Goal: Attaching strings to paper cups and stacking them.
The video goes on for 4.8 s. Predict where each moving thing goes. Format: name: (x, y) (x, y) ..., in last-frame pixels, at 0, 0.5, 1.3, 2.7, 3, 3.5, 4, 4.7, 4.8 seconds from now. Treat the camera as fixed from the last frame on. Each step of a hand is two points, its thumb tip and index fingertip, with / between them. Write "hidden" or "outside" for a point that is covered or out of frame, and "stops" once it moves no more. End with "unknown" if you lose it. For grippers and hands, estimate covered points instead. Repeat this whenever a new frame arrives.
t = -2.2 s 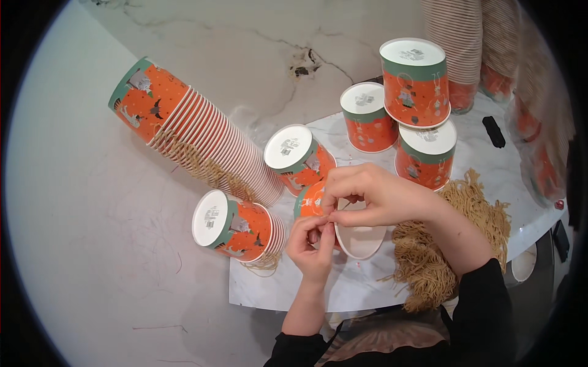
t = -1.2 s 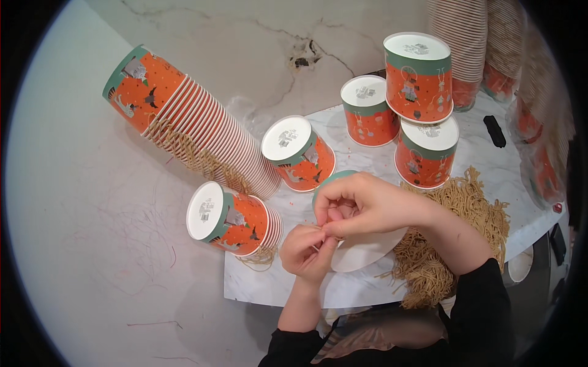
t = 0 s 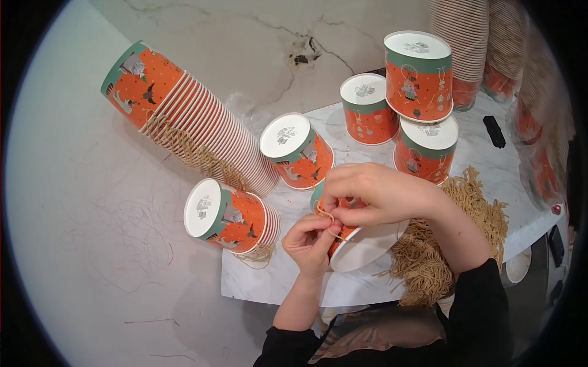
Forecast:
orange and green paper cup: (356, 223) (346, 204) (342, 203) (338, 204) (336, 208) (333, 207) (339, 207) (339, 201) (336, 201)
tan string: (327, 217) (329, 211) (334, 219) (327, 225) (329, 224) (326, 214) (337, 215) (327, 200) (323, 200)
left hand: (336, 224)/(325, 220) (338, 215)/(318, 201) (333, 217)/(327, 211) (324, 224)/(322, 225) (323, 219)/(324, 224) (320, 210)/(326, 211) (331, 215)/(330, 210) (322, 206)/(326, 200) (314, 205)/(324, 199)
right hand: (342, 215)/(339, 210) (339, 209)/(342, 202) (344, 208)/(346, 202) (334, 224)/(330, 207) (334, 224)/(332, 209) (340, 220)/(335, 215) (342, 207)/(337, 198) (338, 204)/(336, 200) (334, 202)/(334, 199)

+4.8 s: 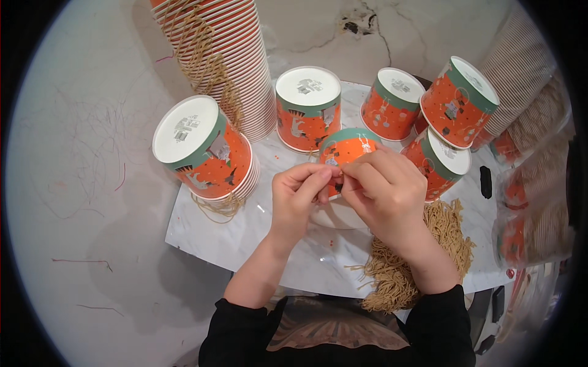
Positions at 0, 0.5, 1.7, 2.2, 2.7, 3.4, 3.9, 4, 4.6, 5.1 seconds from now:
left hand: (324, 172)/(336, 169) (332, 168)/(341, 175) (335, 167)/(342, 169) (336, 168)/(341, 170) (334, 167)/(341, 170) (334, 167)/(340, 169) (334, 168)/(339, 168) (339, 169)/(343, 169) (332, 166)/(337, 167) (333, 166)/(336, 167)

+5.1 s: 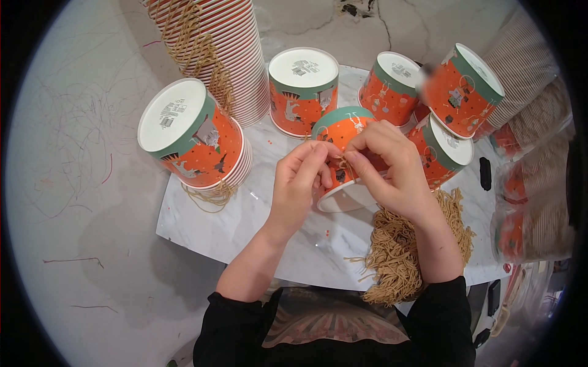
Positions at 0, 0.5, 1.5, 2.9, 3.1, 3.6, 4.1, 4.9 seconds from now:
orange and green paper cup: (349, 159) (349, 158) (345, 159) (340, 179) (340, 177) (340, 173) (341, 168) (386, 148)
tan string: (343, 161) (341, 161) (336, 162) (343, 188) (343, 183) (349, 176) (374, 168) (424, 153)
left hand: (332, 152)/(335, 152) (330, 149)/(336, 147) (314, 146)/(316, 147) (328, 164)/(320, 153) (345, 186)/(337, 183) (347, 195)/(338, 190) (351, 191)/(348, 180) (367, 203)/(364, 181)
right hand: (354, 157)/(361, 155) (356, 161)/(359, 154) (366, 167)/(368, 168) (347, 175)/(348, 176) (354, 166)/(352, 171) (359, 156)/(359, 160) (372, 175)/(361, 172) (446, 137)/(446, 122)

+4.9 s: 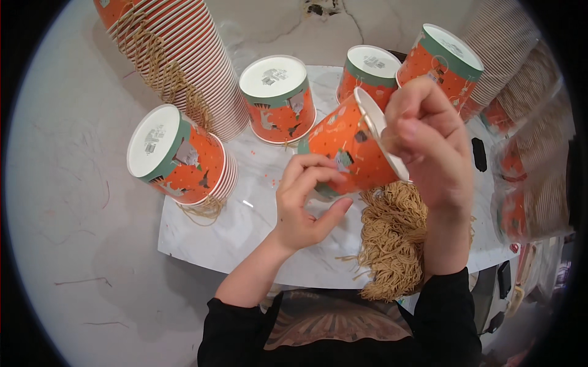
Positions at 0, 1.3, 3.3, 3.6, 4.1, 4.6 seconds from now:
orange and green paper cup: (351, 147) (334, 190) (323, 143) (318, 139) (330, 135) (330, 135)
tan string: (384, 147) (381, 185) (358, 200) (352, 211) (342, 228) (341, 234)
left hand: (346, 202)/(339, 182) (318, 200)/(310, 187) (328, 189)/(327, 189) (356, 215)/(361, 179) (311, 193)/(302, 160) (316, 196)/(315, 198)
right hand: (406, 126)/(404, 110) (458, 174)/(482, 156) (435, 239)/(432, 233) (400, 160)/(386, 136) (348, 204)/(328, 188) (370, 190)/(375, 177)

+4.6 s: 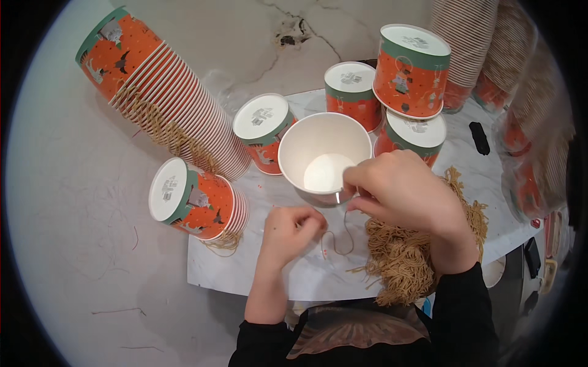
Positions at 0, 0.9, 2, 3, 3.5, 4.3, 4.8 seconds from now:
orange and green paper cup: (325, 158) (325, 158) (325, 158) (329, 163) (308, 178) (303, 179) (297, 169)
tan string: (342, 248) (309, 230) hidden (395, 146) (359, 203) (316, 210) (322, 208)
left hand: (316, 217)/(317, 219) (254, 282)/(268, 276) (282, 230)/(293, 245) (324, 203)/(327, 189) (356, 198)/(334, 177) (293, 205)/(272, 177) (295, 206)/(274, 184)
right hand: (358, 204)/(361, 191) (367, 168)/(362, 161) (293, 253)/(285, 229) (412, 153)/(407, 145) (374, 195)/(369, 192) (333, 209)/(331, 202) (321, 213)/(319, 205)

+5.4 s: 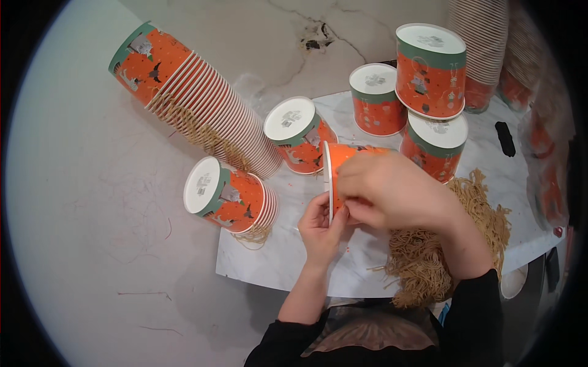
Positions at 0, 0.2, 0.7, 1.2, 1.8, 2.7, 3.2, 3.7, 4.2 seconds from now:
orange and green paper cup: (356, 183) (361, 186) (355, 193) (352, 190) (354, 191) (346, 198) (325, 210) (343, 194) (355, 188)
tan string: (348, 202) (351, 202) hidden hidden hidden (346, 188) (330, 210) (334, 210) (337, 221)
left hand: (345, 210)/(333, 189) (345, 209)/(336, 194) (347, 209)/(342, 192) (341, 204)/(341, 201) (333, 199)/(338, 188) (324, 207)/(326, 201) (319, 214)/(318, 206) (323, 202)/(319, 193) (323, 201)/(319, 195)
right hand: (357, 205)/(357, 196) (356, 190)/(358, 183) (352, 193)/(354, 183) (355, 189)/(356, 181) (354, 192)/(354, 186) (353, 178)/(346, 172) (330, 194)/(321, 169) (345, 206)/(346, 196) (344, 199)/(341, 191)

